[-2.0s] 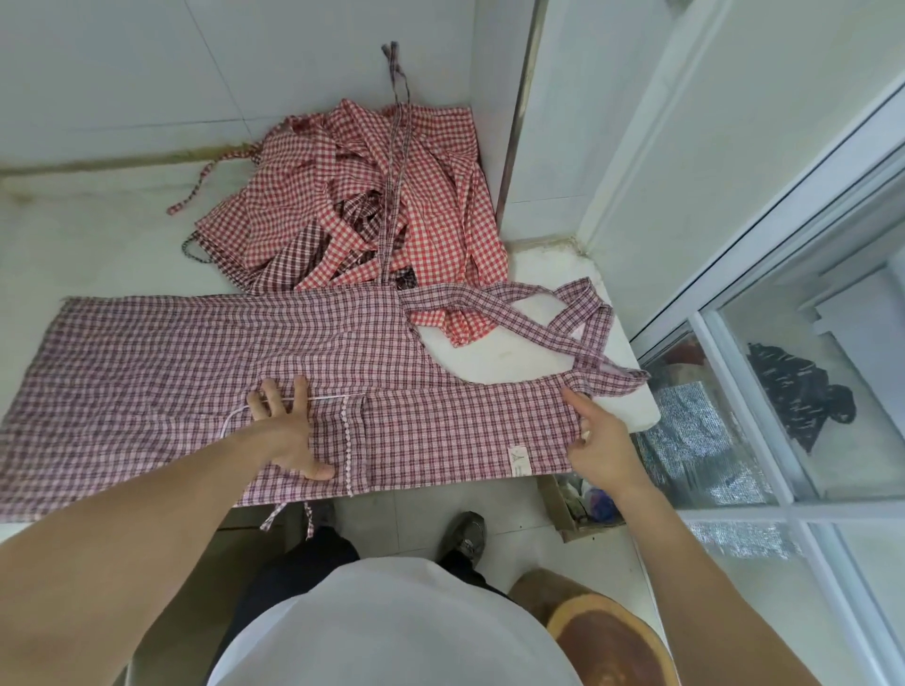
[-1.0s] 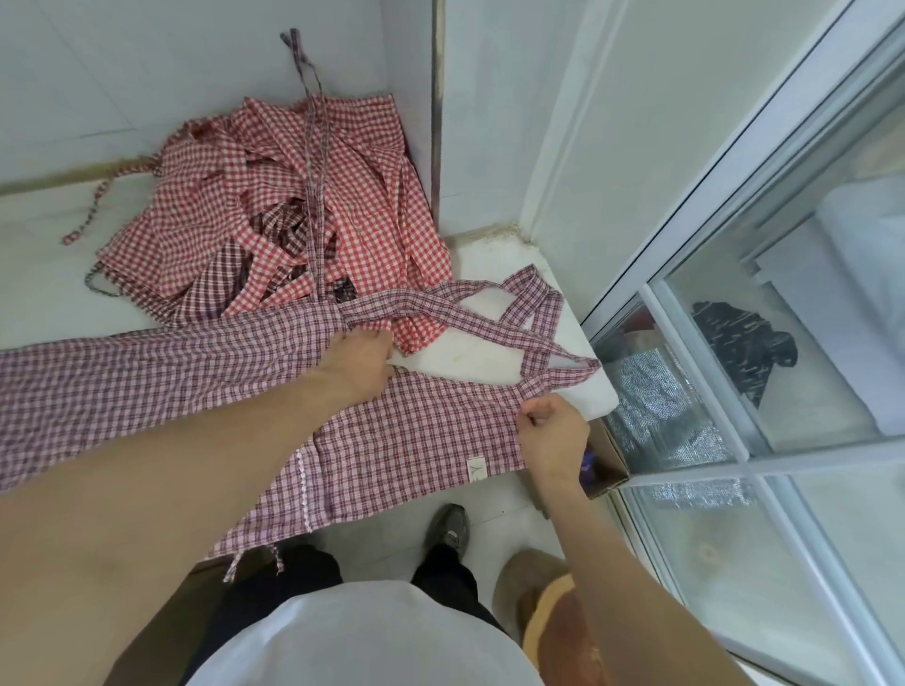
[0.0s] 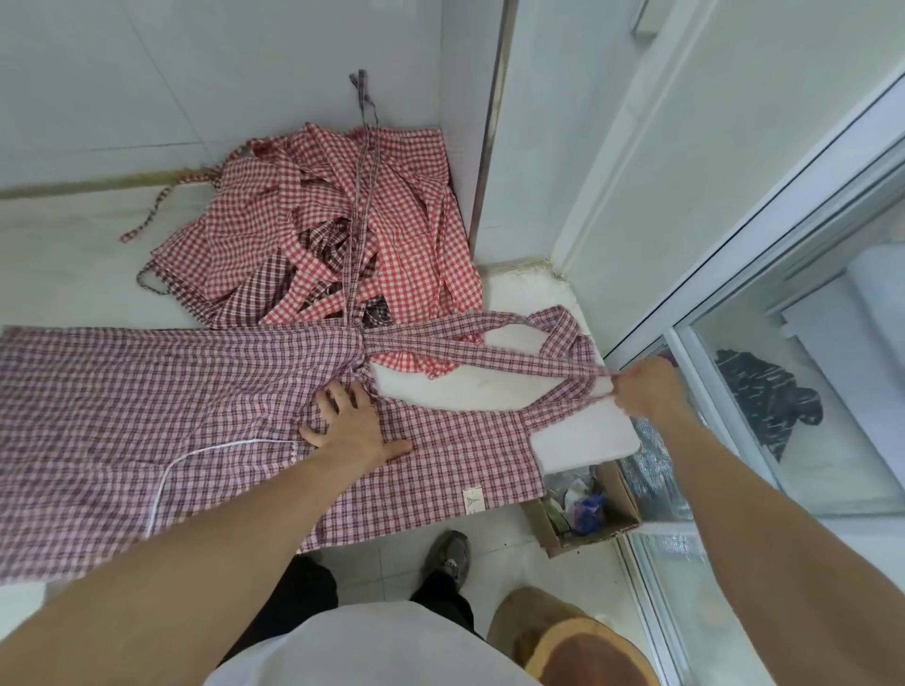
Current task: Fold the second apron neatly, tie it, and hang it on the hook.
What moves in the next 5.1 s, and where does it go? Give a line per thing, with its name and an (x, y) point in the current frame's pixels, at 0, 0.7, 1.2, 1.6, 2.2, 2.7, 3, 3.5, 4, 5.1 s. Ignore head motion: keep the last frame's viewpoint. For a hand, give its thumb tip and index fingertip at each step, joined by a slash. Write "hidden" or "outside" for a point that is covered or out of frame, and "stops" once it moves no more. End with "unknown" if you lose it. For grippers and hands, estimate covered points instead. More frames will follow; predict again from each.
purple plaid apron: (283, 420) (280, 417) (262, 409) (319, 446) (317, 443) (279, 440) (280, 438) (264, 451) (249, 456) (248, 449)
left hand: (411, 444)/(350, 380) (410, 447)/(351, 378) (360, 369)/(339, 340) (336, 435)/(301, 345) (347, 431)/(300, 347) (366, 408)/(342, 371) (367, 397)/(342, 358) (245, 501)/(237, 486) (200, 585)/(202, 483) (79, 488)/(76, 482)
right hand: (622, 382)/(617, 387) (594, 343)/(588, 327) (564, 338)/(575, 337) (599, 353)/(605, 335) (591, 348)/(610, 334) (409, 458)/(409, 408) (436, 462)/(448, 402) (300, 515)/(305, 456) (325, 555)/(283, 497) (302, 423)/(352, 393)

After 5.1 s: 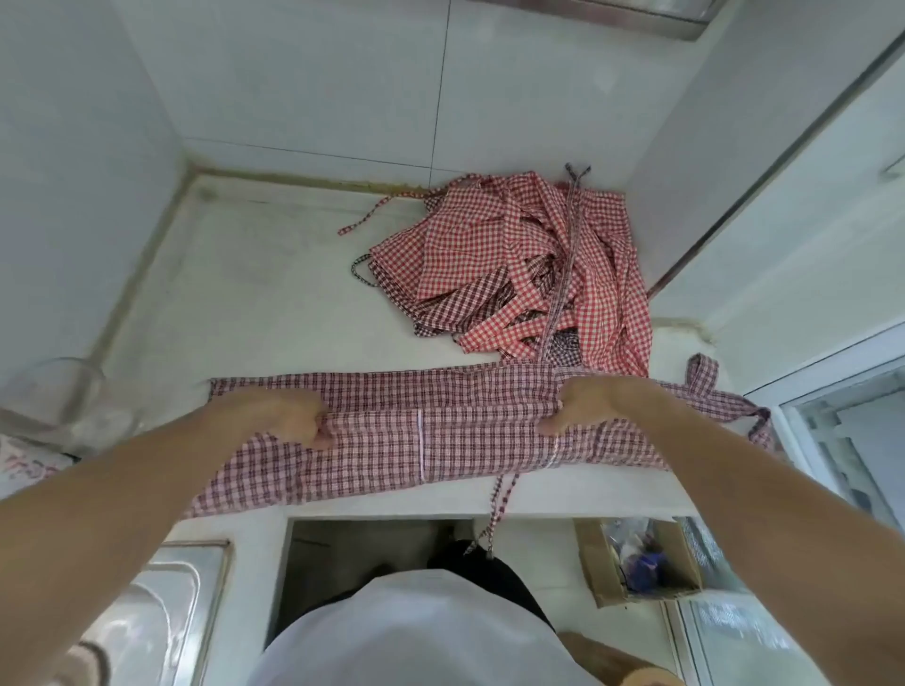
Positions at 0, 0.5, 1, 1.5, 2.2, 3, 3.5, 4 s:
purple plaid apron: (474, 436) (472, 414) (471, 408) (473, 404) (463, 415) (493, 415) (499, 406) (488, 403)
left hand: (334, 440)/(318, 434) (282, 380)/(271, 394) (282, 362)/(268, 372) (375, 392)/(373, 369) (291, 418)/(256, 394) (501, 424)/(477, 379) (494, 403)/(453, 370) (563, 430)/(496, 370)
right hand: (533, 423)/(555, 406) (506, 368)/(529, 361) (507, 356)/(535, 380) (505, 358)/(534, 375) (482, 418)/(500, 384) (577, 387)/(591, 356) (593, 364)/(620, 378) (628, 400)/(628, 387)

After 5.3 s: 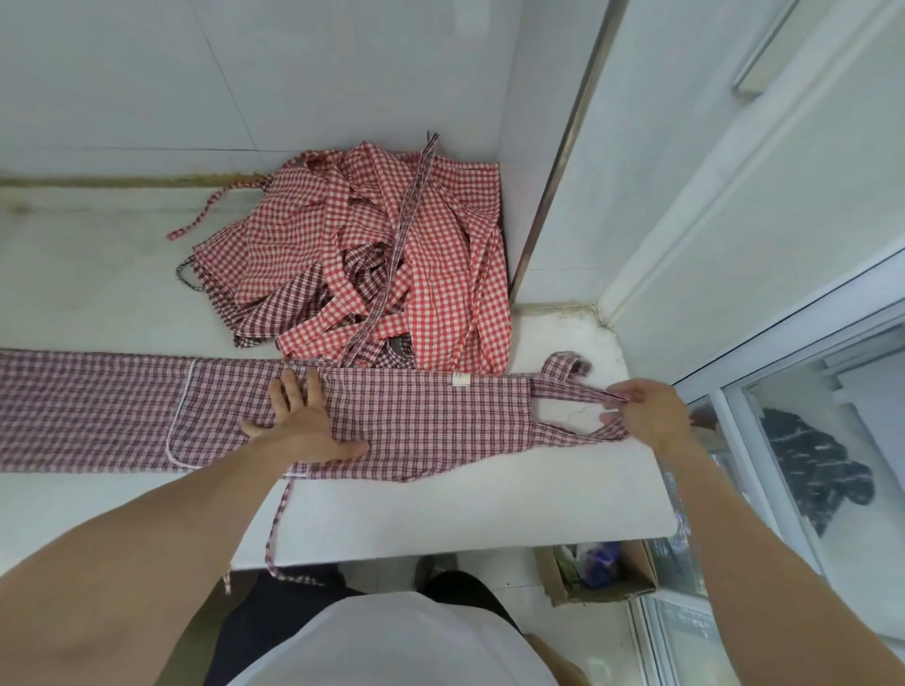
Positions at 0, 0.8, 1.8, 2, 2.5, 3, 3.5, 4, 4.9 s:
purple plaid apron: (283, 416) (276, 418) (291, 422) (293, 422) (304, 429) (336, 428) (342, 432) (335, 422) (254, 495)
left hand: (372, 453)/(306, 373) (370, 458)/(309, 379) (475, 443)/(475, 394) (478, 443)/(472, 396) (382, 417)/(370, 374) (344, 451)/(310, 394) (286, 485)/(300, 413) (205, 473)/(235, 435) (66, 438)/(60, 448)
right hand: (624, 413)/(615, 398) (649, 402)/(633, 396) (597, 400)/(600, 391) (488, 424)/(479, 390) (524, 429)/(520, 393) (397, 483)/(391, 419) (425, 446)/(414, 404) (454, 440)/(422, 404) (550, 481)/(501, 469)

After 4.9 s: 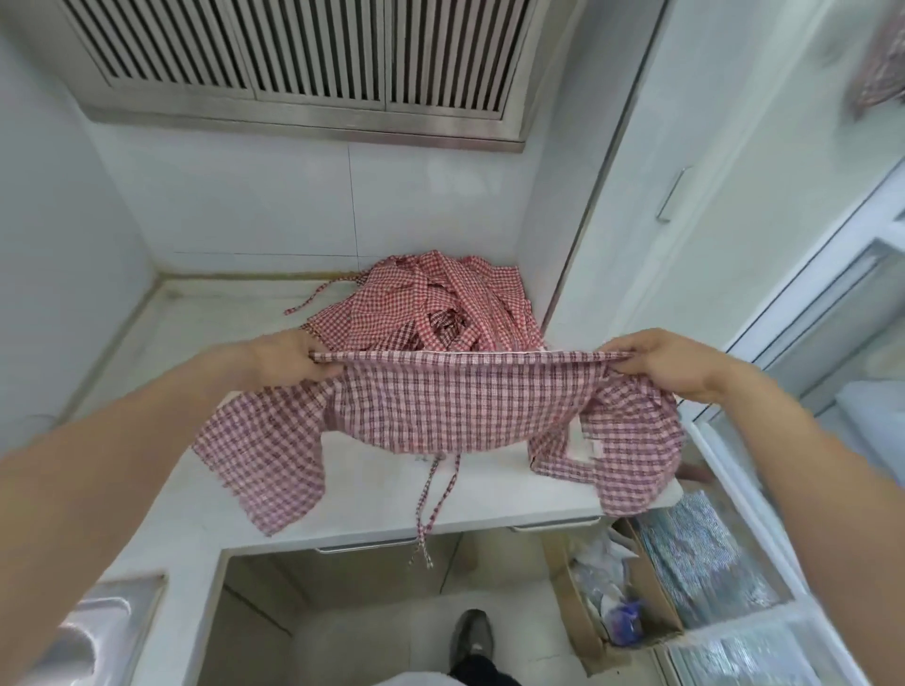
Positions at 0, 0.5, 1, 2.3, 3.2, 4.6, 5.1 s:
purple plaid apron: (452, 400) (434, 496) (437, 465) (415, 461) (377, 438) (416, 436) (418, 437)
left hand: (342, 376)/(332, 385) (312, 465)/(295, 470) (293, 452)/(268, 455) (313, 472)/(272, 443) (435, 471)/(409, 417) stops
right hand: (611, 375)/(587, 371) (600, 462)/(599, 467) (555, 404)/(560, 415) (449, 453)/(462, 418) (541, 463)/(561, 431) (594, 407)/(604, 398) (676, 399)/(671, 393)

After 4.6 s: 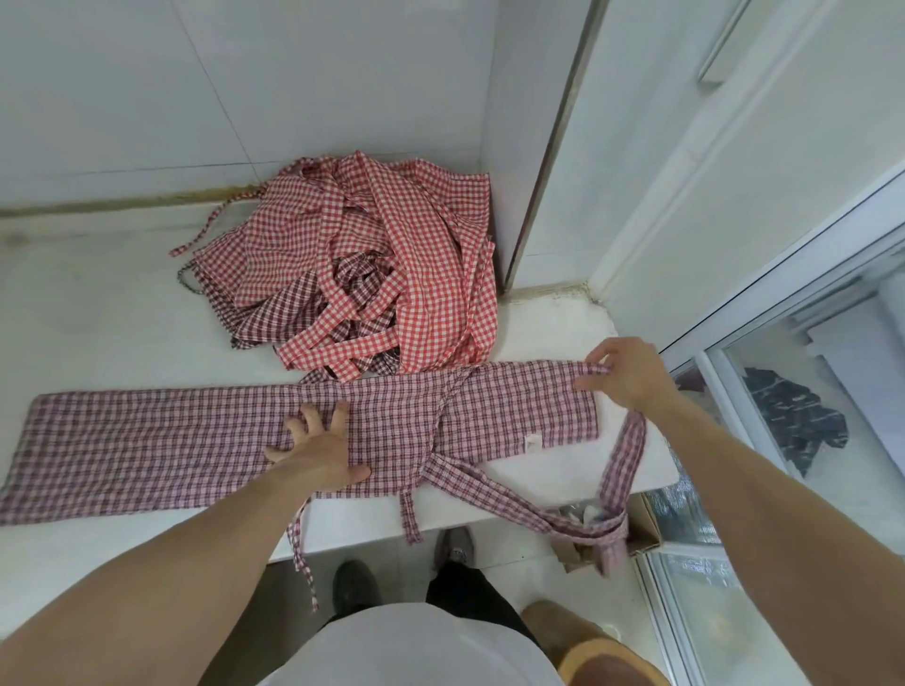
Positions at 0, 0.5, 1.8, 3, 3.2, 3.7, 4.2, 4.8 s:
purple plaid apron: (339, 436) (343, 435) (348, 432) (333, 433) (345, 438) (346, 452) (331, 456) (324, 461)
left hand: (368, 469)/(337, 399) (367, 466)/(336, 398) (362, 464)/(321, 402) (395, 449)/(393, 404) (332, 462)/(325, 416) (326, 490)/(330, 435) (249, 460)/(249, 406) (202, 448)/(194, 439)
right hand: (574, 382)/(589, 368) (688, 364)/(682, 355) (641, 388)/(654, 381) (520, 415)/(529, 376) (510, 399)/(522, 373) (379, 473)/(372, 405) (399, 457)/(385, 381) (401, 448)/(413, 402)

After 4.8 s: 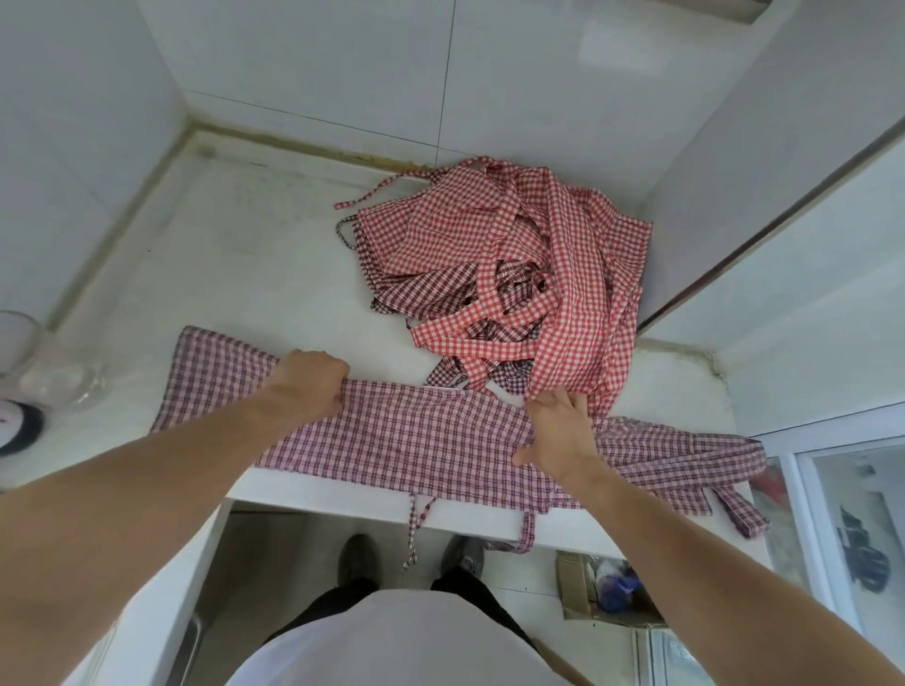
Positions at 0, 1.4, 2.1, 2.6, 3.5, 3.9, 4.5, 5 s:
purple plaid apron: (438, 443) (443, 451) (447, 455) (435, 455) (405, 435) (410, 434) (424, 434) (421, 435)
left hand: (337, 395)/(331, 384) (243, 432)/(211, 381) (284, 412)/(227, 371) (479, 456)/(476, 417) (484, 450)/(467, 418) (508, 448)/(461, 405) (508, 446)/(462, 405) (516, 446)/(479, 401)
right hand: (511, 455)/(530, 415) (533, 471)/(515, 449) (565, 522)/(548, 501) (554, 512)/(527, 491) (620, 484)/(617, 456) (678, 466)/(695, 464) (723, 480)/(718, 470) (712, 454)/(709, 439)

